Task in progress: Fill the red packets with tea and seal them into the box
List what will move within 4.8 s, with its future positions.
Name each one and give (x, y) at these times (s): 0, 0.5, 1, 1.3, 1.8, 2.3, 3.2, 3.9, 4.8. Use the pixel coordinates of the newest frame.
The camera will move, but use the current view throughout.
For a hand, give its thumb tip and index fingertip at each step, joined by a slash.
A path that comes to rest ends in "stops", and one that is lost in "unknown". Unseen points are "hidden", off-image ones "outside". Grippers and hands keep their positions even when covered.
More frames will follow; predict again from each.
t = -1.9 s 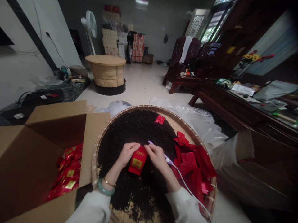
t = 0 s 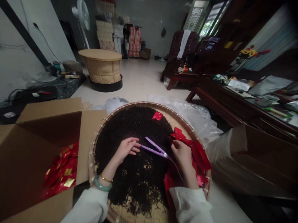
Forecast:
red packet with gold label: hidden (145, 159) (138, 153) (138, 148) (142, 157) (137, 153) (140, 147) (140, 151) (144, 150)
flat red packet: hidden hidden (156, 183) (154, 195) stops
left hand: (138, 141)/(138, 141) (143, 150)/(146, 149) (138, 141)/(137, 143) (137, 143)/(132, 142) (131, 143)/(141, 144) (141, 147)/(142, 150) (138, 144)/(139, 143) (138, 144)/(138, 146) (132, 140)/(134, 139)
right hand: (172, 144)/(170, 142) (151, 149)/(150, 147) (151, 170)/(151, 170) (146, 160)/(144, 152) (152, 146)/(152, 141) (147, 147)/(145, 137) (144, 149)/(142, 146) (146, 150)/(141, 149) (151, 145)/(146, 147)

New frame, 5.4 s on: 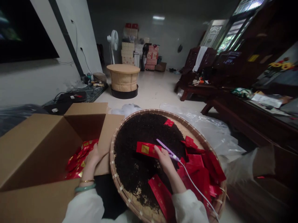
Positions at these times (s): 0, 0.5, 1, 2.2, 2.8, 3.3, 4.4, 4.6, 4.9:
red packet with gold label: (148, 149) (150, 152) (156, 157) (136, 139) (136, 138) (138, 139) (144, 147) stops
open cardboard box: (61, 155) (69, 150) (77, 144) stops
left hand: (108, 148)/(98, 144) (112, 140)/(106, 133) (154, 161)/(160, 150) (138, 142)/(136, 132) (139, 140)/(135, 133) (140, 142)/(136, 135) (145, 150)/(146, 143) stops
right hand: (154, 146)/(149, 148) (155, 148)/(150, 152) (162, 149)/(154, 150) (134, 170)/(133, 148) (136, 164)/(136, 160) (155, 139)/(150, 139) (157, 138)/(154, 134) (158, 137)/(153, 134) (153, 146)/(147, 135)

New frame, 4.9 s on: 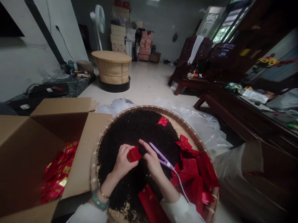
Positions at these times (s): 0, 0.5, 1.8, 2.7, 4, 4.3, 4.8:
red packet with gold label: (134, 154) (134, 154) (135, 155) (129, 165) (134, 149) stops
left hand: (135, 158)/(136, 148) (134, 157)/(134, 147) (137, 160)/(139, 155) (128, 165)/(125, 167) (133, 153)/(133, 143) stops
right hand: (145, 156)/(138, 141) (143, 153)/(139, 144) (138, 159)/(137, 161) (131, 167)/(134, 165) (140, 184)/(133, 167) (145, 170)/(139, 165) (140, 149)/(135, 144)

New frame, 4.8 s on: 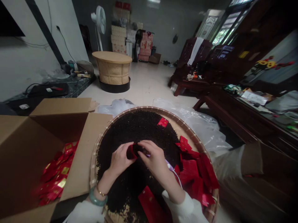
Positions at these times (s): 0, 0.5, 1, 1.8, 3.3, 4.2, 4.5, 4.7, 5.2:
red packet with gold label: (133, 151) (133, 153) (141, 159) (135, 168) (139, 167) (131, 154) (130, 152) (129, 152) (132, 154)
left hand: (133, 155)/(134, 144) (136, 156)/(132, 145) (142, 166)/(142, 159) (140, 154)/(138, 162) (144, 170)/(147, 162) (138, 156)/(135, 153) (136, 154)/(133, 151) (136, 154)/(133, 151) (138, 158)/(136, 155)
right hand: (140, 151)/(135, 145) (139, 156)/(137, 155) (145, 153)/(149, 157) (141, 155)/(142, 158) (145, 175)/(142, 170) (148, 168)/(143, 158) (137, 177)/(135, 156) (136, 168)/(133, 160) (146, 155)/(143, 154)

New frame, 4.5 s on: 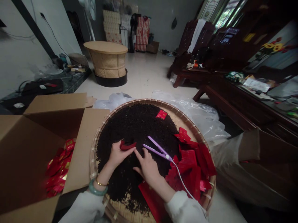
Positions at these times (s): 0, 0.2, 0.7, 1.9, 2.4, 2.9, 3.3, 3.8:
red packet with gold label: (128, 146) (127, 145) (130, 147) (130, 148) (133, 154) (137, 151) (134, 154) (137, 157)
left hand: (134, 148)/(131, 144) (134, 147)/(131, 144) (136, 151)/(134, 148) (137, 151)/(135, 148) (140, 162)/(141, 153) (139, 167)/(140, 157) (138, 159)/(139, 155) (139, 161)/(141, 156)
right hand: (136, 169)/(134, 149) (135, 161)/(132, 153) (143, 148)/(140, 147) (146, 149)/(143, 148) (139, 141)/(138, 141) (141, 142)/(145, 144) (140, 152)/(142, 160) (143, 161)/(142, 158)

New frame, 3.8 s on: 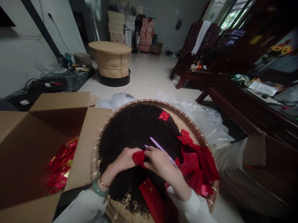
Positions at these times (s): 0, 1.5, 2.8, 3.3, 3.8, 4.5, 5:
red packet with gold label: (139, 158) (137, 156) (134, 153) (136, 157) (134, 158) (134, 158) (140, 158)
left hand: (141, 162)/(142, 157) (139, 161)/(136, 161) (141, 158)/(140, 154) (138, 150)/(141, 151) (139, 149)/(136, 146) (137, 144)/(134, 145) (141, 152)/(140, 149)
right hand: (145, 162)/(144, 159) (148, 151)/(147, 154) (148, 159)/(144, 150) (139, 151)/(142, 153) (138, 147)/(140, 147) (140, 147)/(141, 149) (142, 150)/(142, 149)

